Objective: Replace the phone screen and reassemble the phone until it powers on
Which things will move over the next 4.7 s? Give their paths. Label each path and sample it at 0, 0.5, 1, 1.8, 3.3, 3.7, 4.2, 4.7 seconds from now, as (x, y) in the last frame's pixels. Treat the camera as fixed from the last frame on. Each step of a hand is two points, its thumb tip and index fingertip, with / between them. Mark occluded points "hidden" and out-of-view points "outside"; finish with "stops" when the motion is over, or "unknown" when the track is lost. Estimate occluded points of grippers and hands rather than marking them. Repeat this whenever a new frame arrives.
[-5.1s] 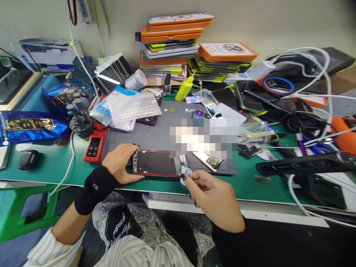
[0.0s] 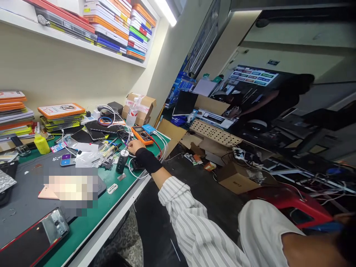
purple-handled craft knife: hidden hidden (107, 255) (88, 260) (83, 266) stops

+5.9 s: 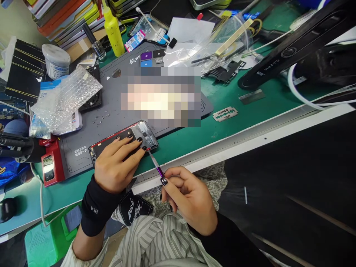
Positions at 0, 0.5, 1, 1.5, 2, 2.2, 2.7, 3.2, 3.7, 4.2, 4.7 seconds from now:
purple-handled craft knife: (160, 171) (159, 171) (159, 172) (160, 172) (161, 171) (164, 170) (166, 167) (167, 170) (164, 171) stops
right hand: (162, 181)/(165, 181) (162, 180)/(165, 180) (162, 181)/(163, 181) (162, 182)/(164, 182) (163, 181)/(165, 180) (168, 176)/(168, 177) (172, 174)/(172, 175) (170, 176)/(173, 176) (167, 178)/(169, 178) stops

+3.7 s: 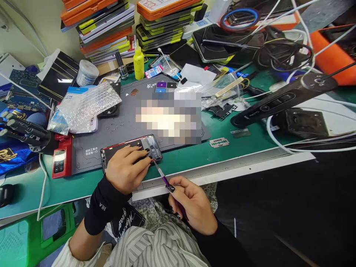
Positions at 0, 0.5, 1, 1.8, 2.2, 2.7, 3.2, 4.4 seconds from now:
left hand: (148, 163)/(151, 160) (147, 163)/(151, 160) (147, 163)/(151, 160) (146, 163)/(151, 160) (154, 155)/(154, 156) (153, 155)/(154, 155) (152, 154)/(154, 155) (149, 156)/(153, 156)
right hand: (169, 186)/(169, 188) (170, 185)/(169, 187) (169, 186)/(168, 186) (168, 184)/(167, 185) (174, 181)/(171, 185) stops

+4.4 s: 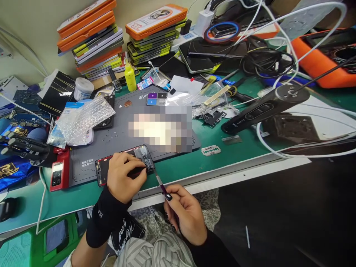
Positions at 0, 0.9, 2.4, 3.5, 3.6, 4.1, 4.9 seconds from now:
right hand: (167, 193)/(165, 196) (166, 194)/(164, 198) (161, 196)/(162, 199) (161, 198)/(162, 200) stops

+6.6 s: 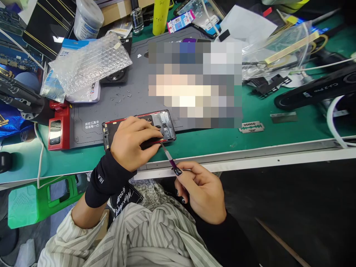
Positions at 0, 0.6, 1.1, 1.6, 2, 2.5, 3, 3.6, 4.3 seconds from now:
purple-handled craft knife: (172, 163) (173, 163) (172, 161) (179, 158) (177, 158) (179, 161) (184, 164) (169, 166) (120, 150)
thin red adhesive backing strip: (163, 141) (163, 140) (163, 141) (166, 141) (164, 139) (32, 174) hidden hidden hidden
left hand: (159, 141)/(162, 137) (159, 141)/(162, 138) (160, 141)/(162, 136) (164, 141)/(161, 137) (163, 136)/(162, 137) (26, 183)/(22, 173) (39, 221)/(46, 217) (116, 155)/(104, 125) (115, 158)/(109, 140)
right hand: (175, 169)/(174, 173) (175, 169)/(175, 170) (175, 166)/(174, 167) (180, 164)/(179, 165) (179, 164)/(178, 166) (182, 167)/(177, 167) (190, 171)/(187, 170) (172, 175)/(173, 166) (123, 156)/(123, 156)

